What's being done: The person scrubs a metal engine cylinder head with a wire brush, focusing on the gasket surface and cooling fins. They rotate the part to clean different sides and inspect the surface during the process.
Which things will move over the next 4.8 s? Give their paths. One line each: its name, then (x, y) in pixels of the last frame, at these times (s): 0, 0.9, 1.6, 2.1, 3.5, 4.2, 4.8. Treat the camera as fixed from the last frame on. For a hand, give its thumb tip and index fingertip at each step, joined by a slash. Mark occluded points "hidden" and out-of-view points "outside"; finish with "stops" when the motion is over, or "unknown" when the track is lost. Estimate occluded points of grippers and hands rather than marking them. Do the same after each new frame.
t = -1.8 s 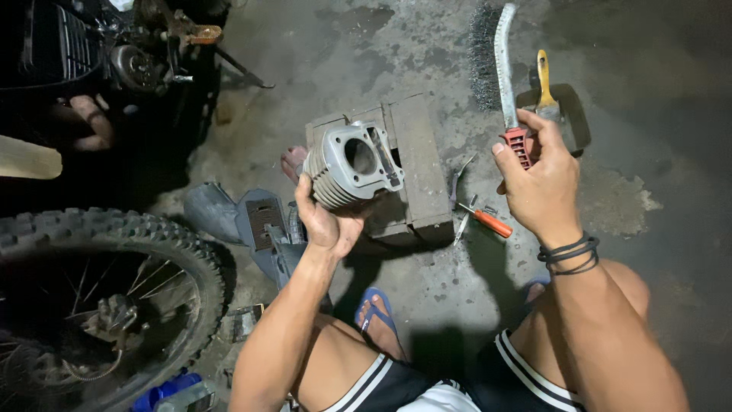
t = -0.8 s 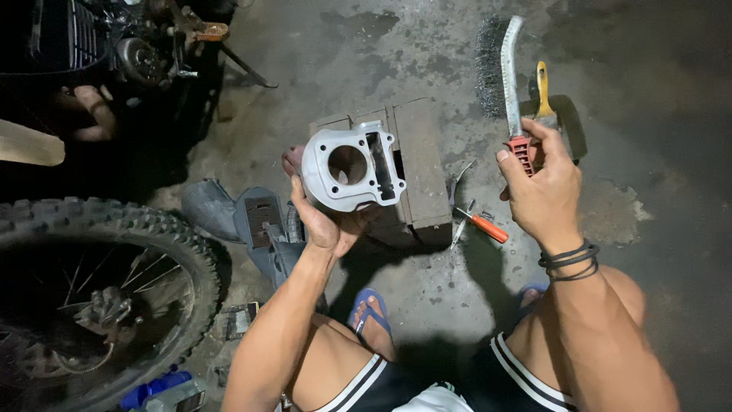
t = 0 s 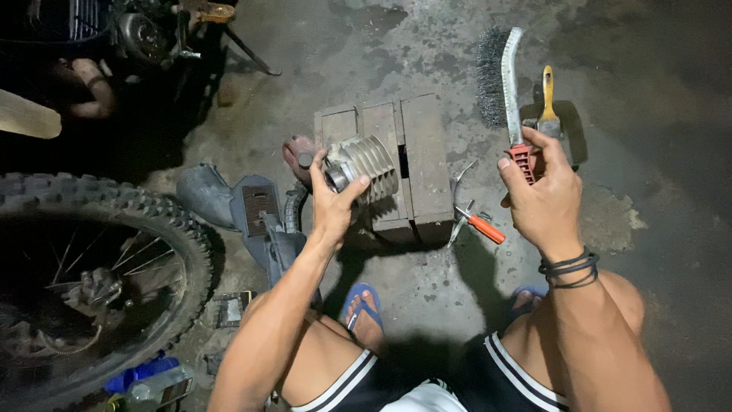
finned metal engine cylinder: (361, 169) (376, 178) (379, 191) (370, 189) (367, 193) (374, 174) (374, 191)
red-handled wire brush: (514, 129) (507, 138) (439, 205) (424, 193) (471, 171) (500, 156) (501, 160)
left hand: (369, 176)/(321, 148) (389, 216)/(352, 144) (383, 224)/(369, 159) (388, 222)/(347, 167) (416, 216)/(340, 211) (393, 203)/(361, 165) (356, 205)/(376, 191)
right hand: (510, 164)/(525, 134) (508, 169)/(518, 141) (459, 226)/(451, 203) (445, 218)/(435, 203) (487, 205)/(483, 170) (513, 193)/(515, 161) (510, 198)/(517, 162)

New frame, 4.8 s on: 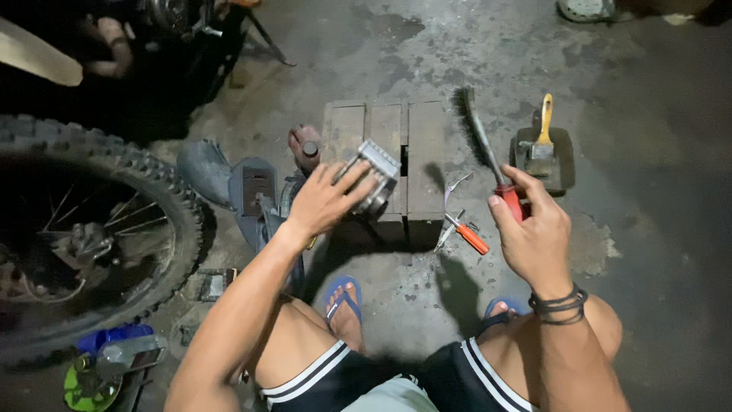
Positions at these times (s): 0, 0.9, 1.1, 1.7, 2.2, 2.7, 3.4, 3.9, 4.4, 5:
finned metal engine cylinder: (372, 180) (367, 192) (369, 192) (392, 188) (397, 188) (400, 189) (400, 188) (384, 177) (381, 183) (374, 153)
red-handled wire brush: (492, 162) (467, 168) (464, 167) (474, 163) (470, 166) (467, 168) (468, 170) (473, 169) (461, 181) (471, 175)
left hand: (353, 191)/(374, 179) (371, 228)/(339, 182) (366, 226)/(343, 184) (384, 226)/(389, 189) (386, 225)/(397, 190) (392, 223)/(404, 195) (394, 224)/(406, 193) (377, 211)/(373, 160) (373, 219)/(370, 167) (376, 185)/(358, 136)
right hand: (495, 198)/(506, 167) (475, 201)/(482, 173) (472, 201)/(481, 174) (487, 197)/(493, 168) (480, 198)/(486, 170) (478, 198)/(482, 170) (477, 199)/(483, 171) (485, 200)/(491, 172) (471, 209)/(474, 184) (482, 205)/(487, 182)

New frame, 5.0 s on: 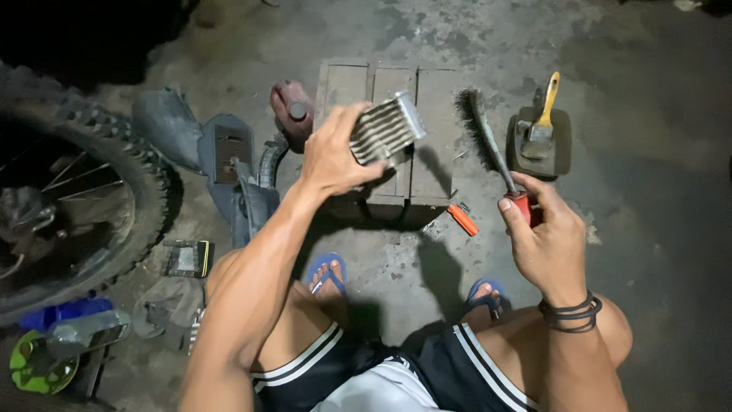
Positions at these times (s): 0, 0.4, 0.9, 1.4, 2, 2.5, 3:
finned metal engine cylinder: (384, 128) (382, 129) (373, 117) (363, 97) (360, 92) (375, 128) (372, 153)
red-handled wire brush: (500, 166) (530, 157) (522, 154) (482, 160) (475, 157) (500, 146) (478, 149)
left hand: (383, 166)/(368, 107) (374, 117)/(355, 93) (335, 97)/(362, 108) (316, 96)/(350, 102) (314, 91)/(351, 96) (350, 111)/(335, 130) (348, 155)/(333, 160)
right hand: (508, 200)/(517, 175) (534, 194)/(544, 169) (527, 195)/(536, 168) (488, 194)/(497, 169) (485, 188)/(490, 167) (509, 176)/(508, 153) (480, 181)/(492, 147)

